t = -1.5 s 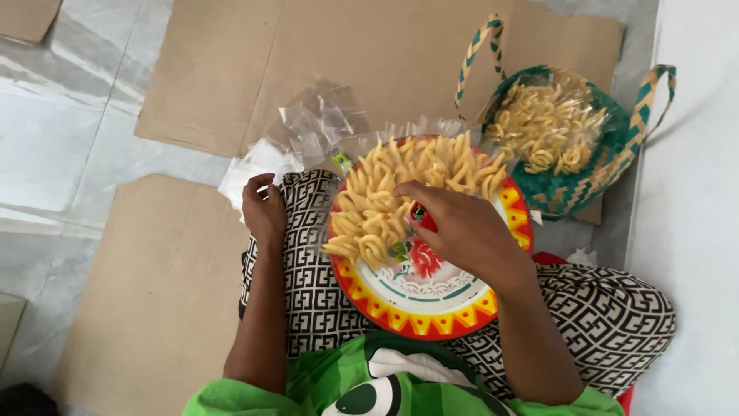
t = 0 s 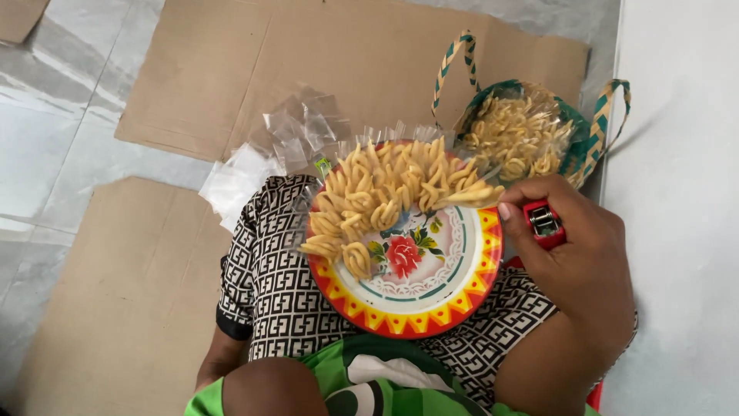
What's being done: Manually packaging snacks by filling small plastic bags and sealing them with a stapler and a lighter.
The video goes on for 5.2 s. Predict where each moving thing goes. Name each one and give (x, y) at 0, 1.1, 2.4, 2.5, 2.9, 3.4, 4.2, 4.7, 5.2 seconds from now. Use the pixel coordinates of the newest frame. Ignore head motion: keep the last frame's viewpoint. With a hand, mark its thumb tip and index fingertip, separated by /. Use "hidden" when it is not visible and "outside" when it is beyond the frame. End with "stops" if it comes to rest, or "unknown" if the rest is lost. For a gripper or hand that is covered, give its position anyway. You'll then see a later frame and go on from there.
red stapler: (544, 224) (535, 230) (571, 194) (595, 184) (681, 313) (652, 358) (643, 352) (644, 349) (601, 329)
small clear bag of yellow snacks: (471, 195) (471, 232) (467, 229) (470, 225) (510, 251) (512, 300) (510, 301) (512, 300) hidden
right hand: (506, 212)/(512, 200) (485, 224)/(494, 220) (616, 148)/(592, 147) (642, 158)/(624, 155) outside/(735, 294) outside/(668, 344) outside/(650, 339) outside/(651, 337) outside/(601, 321)

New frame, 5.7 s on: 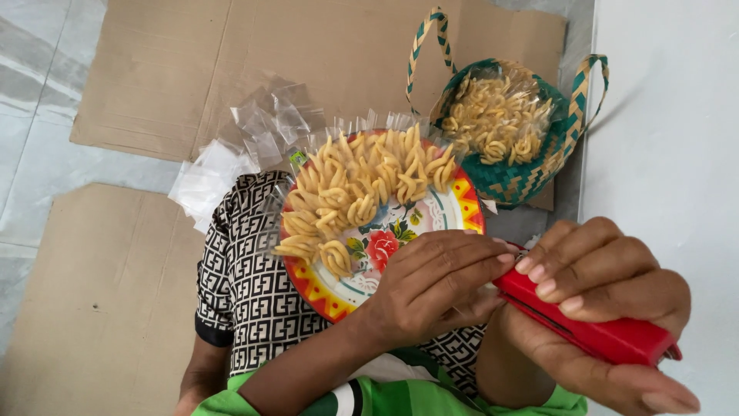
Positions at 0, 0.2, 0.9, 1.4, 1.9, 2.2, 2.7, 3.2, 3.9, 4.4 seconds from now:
red stapler: (583, 317) (581, 310) (622, 277) (666, 264) (596, 296) (598, 307) (596, 307) (588, 305) (571, 291) (571, 287)
small clear bag of yellow snacks: hidden hidden (502, 253) (497, 244) (495, 261) (489, 259) (484, 257) hidden hidden hidden
left hand: (504, 290)/(506, 260) (503, 288)/(502, 256) (492, 274)/(489, 258) (480, 255)/(478, 245) (489, 269)/(490, 257) (492, 276)/(494, 262) (493, 277)/(493, 263) (493, 282)/(492, 255) (496, 282)/(494, 249) (499, 286)/(495, 257)
right hand: outside/(576, 310) (680, 413)/(578, 301) (729, 351)/(643, 251) outside/(697, 233) outside/(619, 276) outside/(620, 293) outside/(615, 299) outside/(598, 296) (674, 388)/(565, 276) (674, 364)/(567, 276)

